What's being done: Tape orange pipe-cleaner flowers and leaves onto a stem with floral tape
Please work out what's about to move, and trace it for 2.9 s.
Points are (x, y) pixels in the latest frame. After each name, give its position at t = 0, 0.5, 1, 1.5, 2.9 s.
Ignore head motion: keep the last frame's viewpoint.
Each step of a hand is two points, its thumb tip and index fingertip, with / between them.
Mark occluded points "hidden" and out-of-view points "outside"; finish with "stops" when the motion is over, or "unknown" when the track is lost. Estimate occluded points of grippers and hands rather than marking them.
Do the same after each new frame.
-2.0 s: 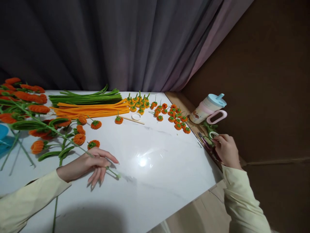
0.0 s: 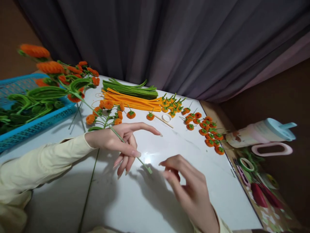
dark orange flower stem with leaves: (82, 100) (86, 100) (95, 101) (76, 88) (72, 82)
left hand: (141, 154)/(158, 135) (143, 165)/(160, 149) (141, 188)/(166, 173) (138, 174)/(164, 157) (144, 149)/(157, 137)
right hand: (163, 167)/(161, 168) (143, 184)/(155, 185) (145, 210)/(143, 212) (139, 187)/(143, 176) (151, 169)/(151, 158)

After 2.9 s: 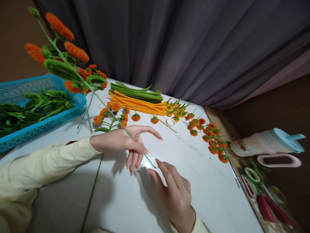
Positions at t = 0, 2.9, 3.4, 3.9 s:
light orange flower stem with leaves: (111, 124) (69, 40) (91, 77) (101, 83)
left hand: (150, 153)/(162, 142) (70, 74)/(71, 73) (99, 81)/(96, 80) (122, 127)/(120, 124)

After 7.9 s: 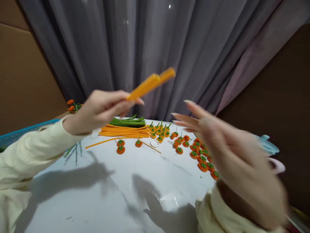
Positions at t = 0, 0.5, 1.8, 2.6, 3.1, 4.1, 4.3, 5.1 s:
orange pipe cleaner: (143, 89) (91, 186) (99, 184) (98, 186) stops
orange pipe cleaner: (162, 78) (149, 174) (152, 193) (152, 196) (147, 197) (144, 195) (144, 195) (145, 200)
left hand: (129, 104)/(139, 102) (120, 162)/(124, 167) (135, 166)/(135, 173) (133, 165)/(129, 171) (134, 164)/(131, 172) (134, 166)/(131, 174) stops
right hand: (202, 130)/(187, 105) (150, 133)/(145, 139) (137, 164)/(136, 172) (136, 164)/(135, 175) (135, 165)/(132, 176) (135, 167)/(134, 172) (135, 167)/(134, 172) (136, 172)/(133, 175)

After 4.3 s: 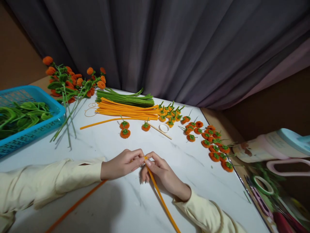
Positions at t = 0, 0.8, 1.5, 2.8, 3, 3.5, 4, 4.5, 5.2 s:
right hand: (146, 160)/(145, 165) (147, 164)/(143, 167) (146, 163)/(142, 166) (147, 160)/(145, 169) (147, 160)/(145, 169) (146, 160)/(143, 169) (146, 163)/(143, 169) (149, 166)/(143, 169) (148, 163)/(145, 166)

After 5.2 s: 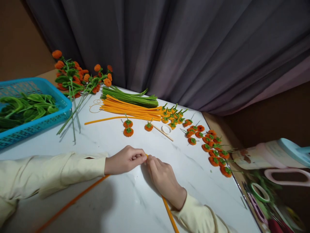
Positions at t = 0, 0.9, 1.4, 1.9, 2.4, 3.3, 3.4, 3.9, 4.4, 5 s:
orange pipe cleaner: (100, 181) (100, 181) (100, 181) (100, 180) (100, 180) (91, 181) stops
orange pipe cleaner: (164, 201) (166, 202) (165, 201) (163, 194) (163, 196) (157, 196) stops
left hand: (146, 158)/(142, 165) (145, 160)/(140, 164) (145, 160)/(140, 164) (148, 159)/(144, 164) (147, 162)/(143, 166) (145, 166)/(141, 173) (145, 166)/(140, 172) (145, 165)/(139, 172) (146, 163)/(140, 170) (145, 164)/(138, 171)
right hand: (150, 163)/(146, 165) (150, 163)/(146, 157) (151, 163)/(146, 159) (148, 160)/(147, 164) (148, 162)/(148, 168) (148, 164)/(145, 172) (148, 163)/(145, 171) (147, 164)/(144, 172) (147, 165)/(146, 176) (146, 167)/(148, 177)

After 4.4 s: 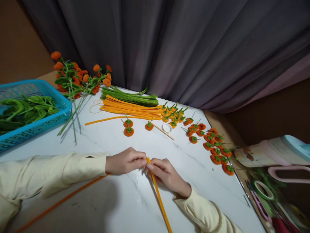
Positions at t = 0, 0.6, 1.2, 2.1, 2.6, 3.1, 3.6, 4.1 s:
orange pipe cleaner: (94, 182) (93, 182) (94, 182) (96, 183) (97, 183) (94, 180) (88, 179) (89, 180)
left hand: (147, 162)/(141, 170) (145, 163)/(138, 170) (147, 159)/(148, 159) (144, 157)/(148, 157) (144, 157)/(148, 156) (142, 160)/(148, 162) (143, 161)/(148, 159) (143, 159)/(149, 157)
right hand: (148, 165)/(147, 175) (147, 166)/(149, 176) (149, 161)/(151, 172) (149, 157)/(149, 168) (148, 158)/(147, 164) (147, 162)/(149, 170) (147, 160)/(147, 166) (147, 158)/(146, 162)

